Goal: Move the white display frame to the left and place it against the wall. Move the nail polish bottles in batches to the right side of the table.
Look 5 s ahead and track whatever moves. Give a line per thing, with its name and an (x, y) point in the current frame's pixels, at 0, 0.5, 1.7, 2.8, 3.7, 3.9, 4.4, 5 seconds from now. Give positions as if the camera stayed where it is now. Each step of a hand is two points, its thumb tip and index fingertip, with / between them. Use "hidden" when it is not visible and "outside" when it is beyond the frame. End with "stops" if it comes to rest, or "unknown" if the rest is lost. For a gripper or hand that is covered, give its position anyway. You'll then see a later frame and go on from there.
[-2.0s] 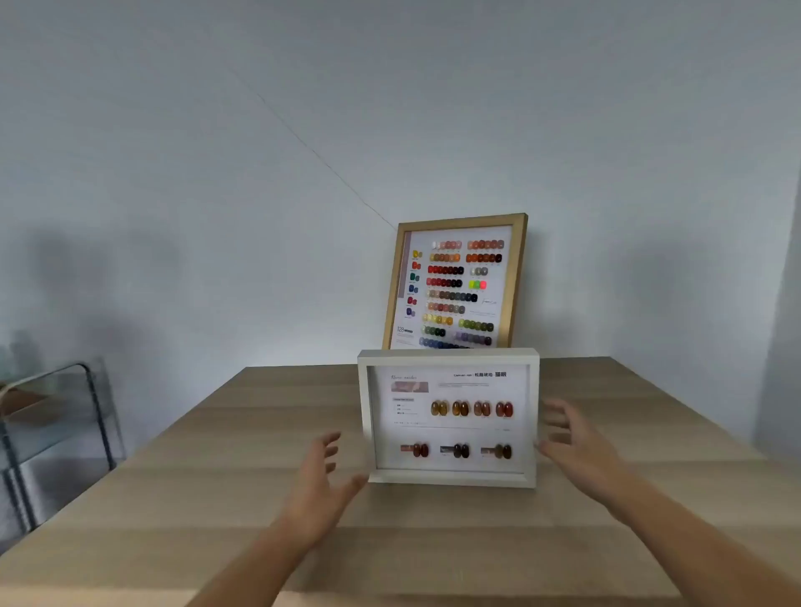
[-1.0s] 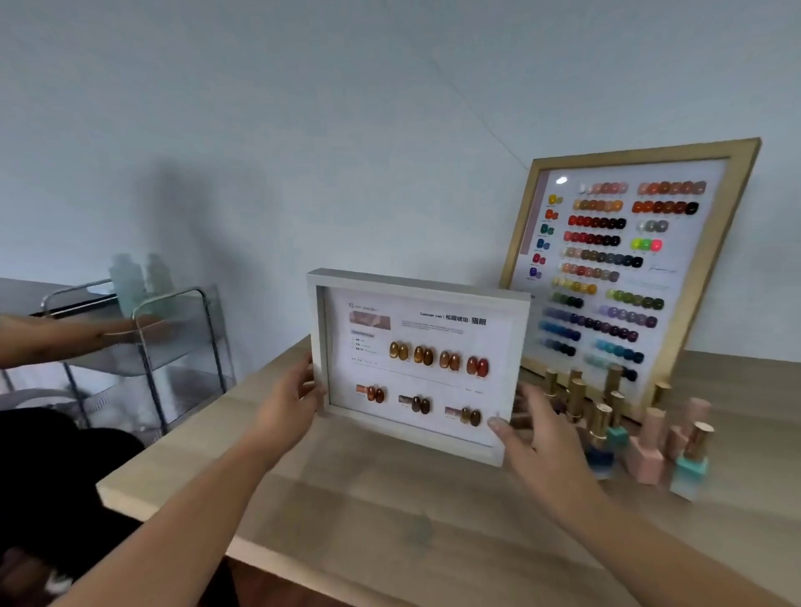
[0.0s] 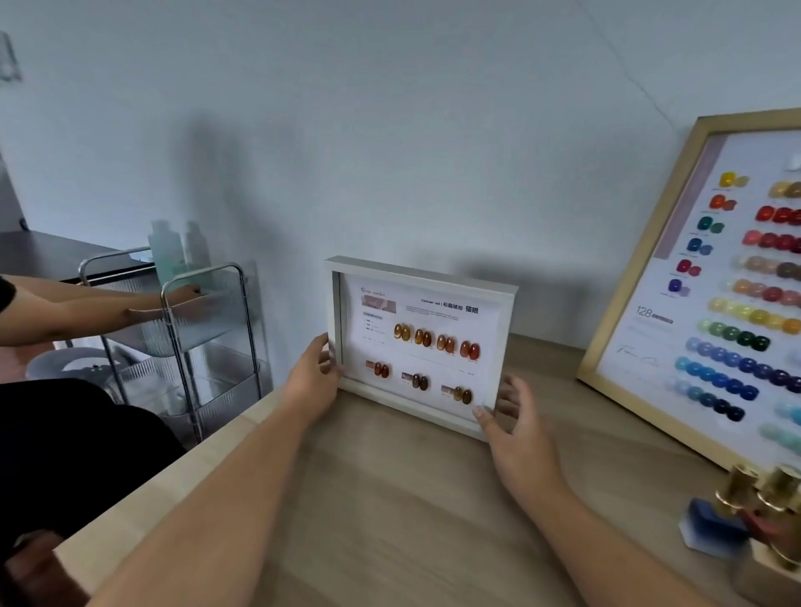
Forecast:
white display frame: (418, 347) (398, 337) stops
dark blue nail polish bottle: (716, 522) (716, 522) outside outside outside stops
left hand: (340, 366)/(334, 339) (485, 401)/(486, 378) outside outside outside outside outside outside
right hand: (474, 406)/(498, 371) (669, 531)/(703, 520) outside outside outside outside outside outside

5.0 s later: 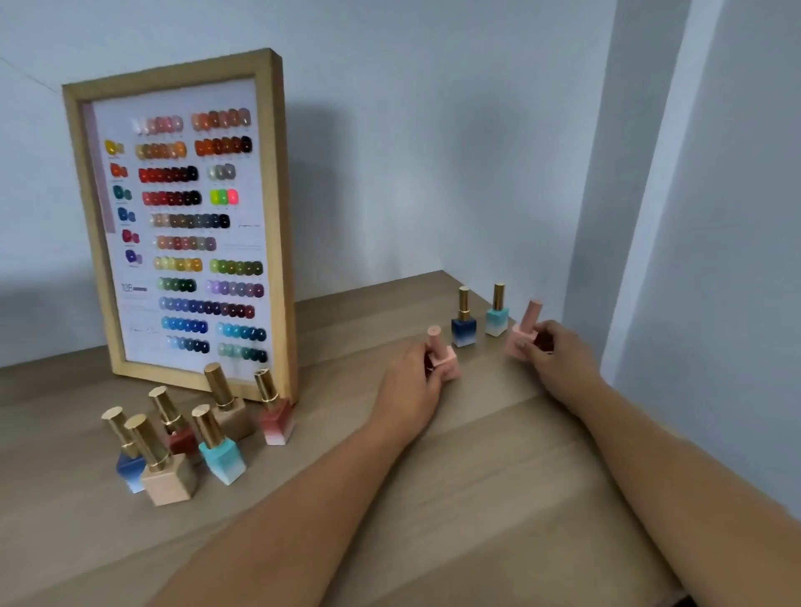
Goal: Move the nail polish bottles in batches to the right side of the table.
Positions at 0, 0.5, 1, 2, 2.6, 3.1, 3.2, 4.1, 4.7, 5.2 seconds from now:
pink nail polish bottle: (442, 358) (484, 336) stops
beige nail polish bottle: (164, 474) (164, 474) (164, 474) (173, 463) (139, 480) (406, 390) (439, 375) (496, 352) stops
red nail polish bottle: (275, 419) (275, 419) (275, 419) (278, 412) (356, 390) (521, 352) (538, 349) stops
left hand: (446, 361)/(437, 347) (483, 340)/(477, 327) (456, 370)/(445, 358) (182, 481)/(161, 430) (160, 492)/(142, 461) (417, 398)/(404, 378) (449, 381)/(436, 364) (492, 371)/(477, 355) (321, 484)/(316, 468) (145, 482)/(111, 446)
right hand: (517, 340)/(523, 331) (518, 334)/(523, 323) (523, 345)/(540, 338) (260, 435)/(283, 387) (339, 408)/(346, 379) (502, 364)/(515, 342) (519, 358)/(531, 341) (532, 349)/(565, 321) (337, 441)/(362, 395) (199, 479)/(221, 430)

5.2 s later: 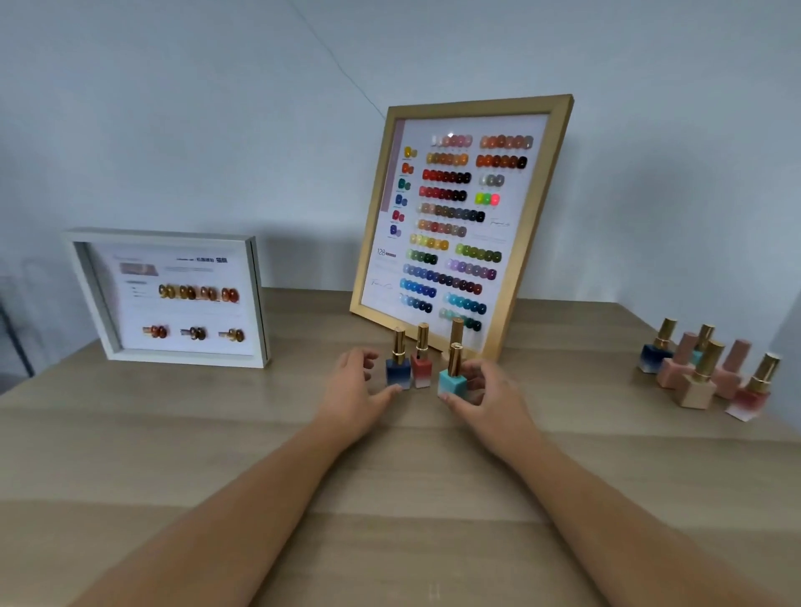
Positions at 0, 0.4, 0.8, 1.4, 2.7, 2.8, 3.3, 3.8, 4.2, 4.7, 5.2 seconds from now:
dark blue nail polish bottle: (398, 369) (399, 370) (488, 387) (638, 370) stops
turquoise nail polish bottle: (452, 382) (453, 384) (570, 391) (726, 410) stops
red nail polish bottle: (422, 365) (422, 365) (422, 365) (422, 365) (422, 365) (422, 365) (421, 363) (444, 371) (603, 400) (667, 390) (667, 390)
beige nail polish bottle: (456, 344) (456, 344) (456, 344) (456, 344) (456, 344) (456, 344) (453, 362) (494, 379) (680, 430) (797, 429) (791, 425)
left hand: (400, 384)/(378, 353) (401, 381)/(395, 366) (492, 401)/(488, 380) (646, 378)/(637, 361) (511, 398)/(508, 385) (466, 387)/(461, 373) (433, 373)/(418, 351) (462, 385)/(443, 367) (630, 420)/(604, 393) (694, 404)/(664, 380) (695, 409)/(656, 375)
right hand: (439, 394)/(454, 367) (447, 385)/(457, 372) (564, 397)/(572, 379) (718, 412)/(733, 398) (521, 398)/(527, 375) (484, 391)/(491, 363) (447, 367)/(457, 335) (490, 385)/(491, 359) (669, 439)/(671, 403) (784, 431)/(790, 407) (777, 433)/(794, 400)

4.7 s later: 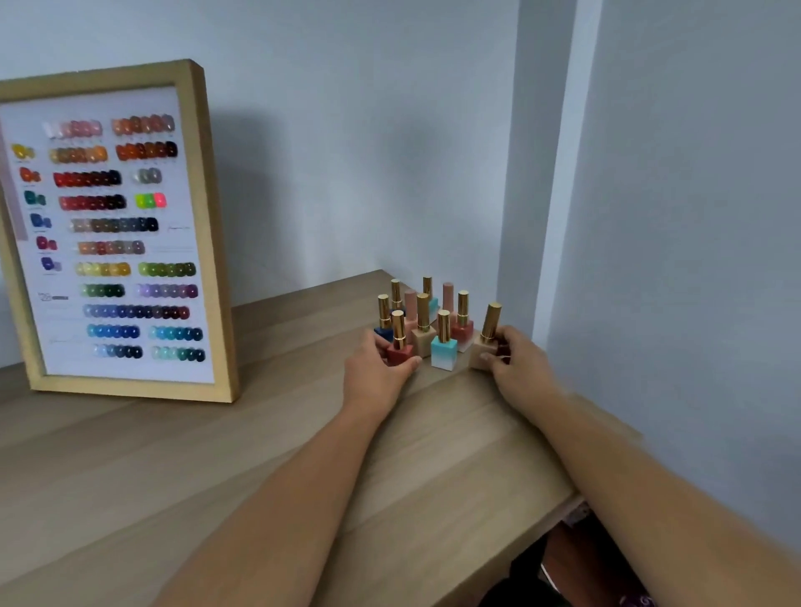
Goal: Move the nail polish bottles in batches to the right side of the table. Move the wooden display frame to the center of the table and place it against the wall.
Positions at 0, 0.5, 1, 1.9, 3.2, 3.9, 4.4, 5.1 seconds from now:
wooden display frame: (115, 235) (115, 235) (115, 235) (122, 241) (129, 225) (119, 230) stops
left hand: (421, 357)/(394, 344) (423, 360)/(390, 340) (347, 387)/(322, 371) (69, 379)/(16, 368) (27, 364)/(9, 350) (26, 359)/(9, 350) (31, 349)/outside (19, 355)/outside
right hand: (481, 353)/(483, 331) (479, 356)/(484, 324) (414, 403)/(420, 392) (211, 355)/(247, 325) (242, 313)/(246, 297) (234, 299)/(240, 285) (236, 303)/(244, 282) (234, 303)/(236, 263)

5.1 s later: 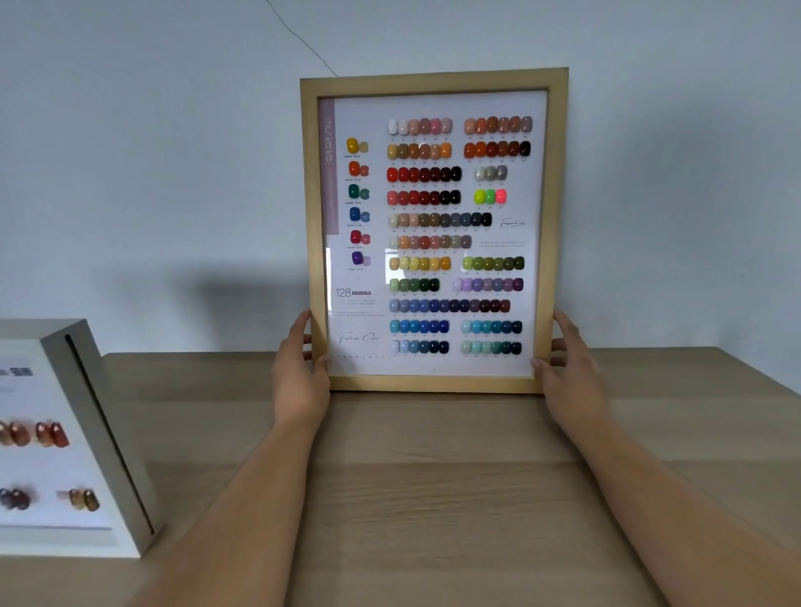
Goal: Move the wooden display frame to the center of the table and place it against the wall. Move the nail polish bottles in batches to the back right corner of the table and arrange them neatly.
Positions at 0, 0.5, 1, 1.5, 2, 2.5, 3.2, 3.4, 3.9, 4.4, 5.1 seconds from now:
wooden display frame: (434, 234) (432, 234) (429, 238) (395, 252) stops
dark blue nail polish bottle: outside outside outside outside outside outside outside (788, 443) (785, 436) outside outside
left hand: (320, 354)/(306, 308) (325, 354)/(306, 301) (325, 360)/(306, 307) (427, 390)/(417, 342) outside outside outside (772, 383)/(767, 376) (746, 373)/(743, 368) (761, 333)/(762, 331) (757, 387)/(742, 363)
right hand: (533, 356)/(552, 304) (534, 350)/(556, 299) (535, 357)/(564, 301) (589, 394)/(579, 365) outside outside outside outside outside outside outside

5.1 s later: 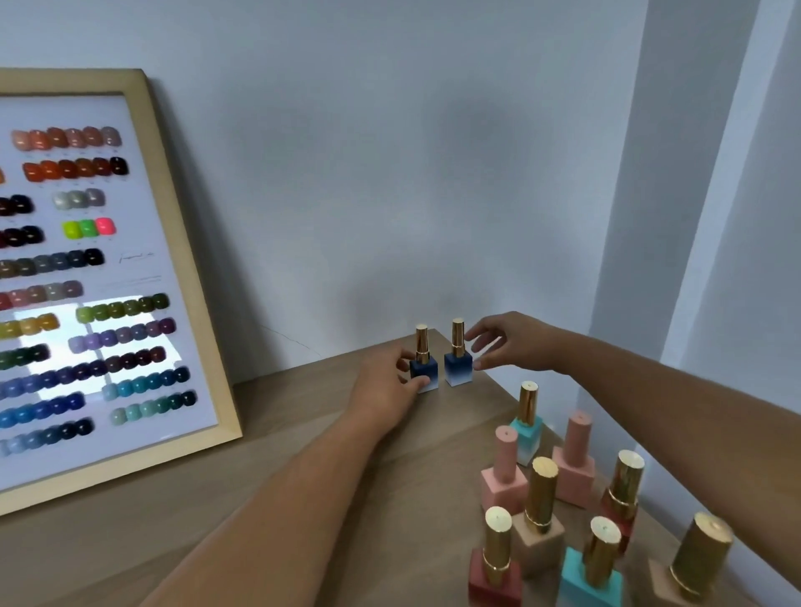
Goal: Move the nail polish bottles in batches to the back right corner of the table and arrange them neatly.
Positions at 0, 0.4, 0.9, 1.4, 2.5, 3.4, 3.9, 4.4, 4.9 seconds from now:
dark blue nail polish bottle: (423, 368) (444, 366) (452, 362) stops
pink nail polish bottle: (503, 479) (503, 479) (503, 479) (503, 479) (456, 389) (454, 378) (451, 373) (454, 376) (481, 415)
pink nail polish bottle: (573, 471) (573, 471) (573, 471) (573, 471) (506, 375) (481, 376) (476, 369) (479, 371) (511, 409)
dark blue nail polish bottle: (458, 363) (466, 362) (475, 359) stops
left hand: (427, 374)/(419, 352) (445, 369)/(437, 350) (447, 356)/(426, 329) (500, 401)/(498, 388) (452, 348)/(460, 344) (456, 384)/(440, 368) (452, 377)/(438, 365) (453, 381)/(434, 369) (498, 483)/(498, 465)
right hand: (470, 368)/(464, 341) (474, 362)/(464, 350) (481, 351)/(476, 333) (554, 366)/(548, 359) (512, 339)/(502, 332) (480, 382)/(487, 365) (471, 376)/(483, 359) (482, 377)/(491, 361) (609, 418)/(587, 409)

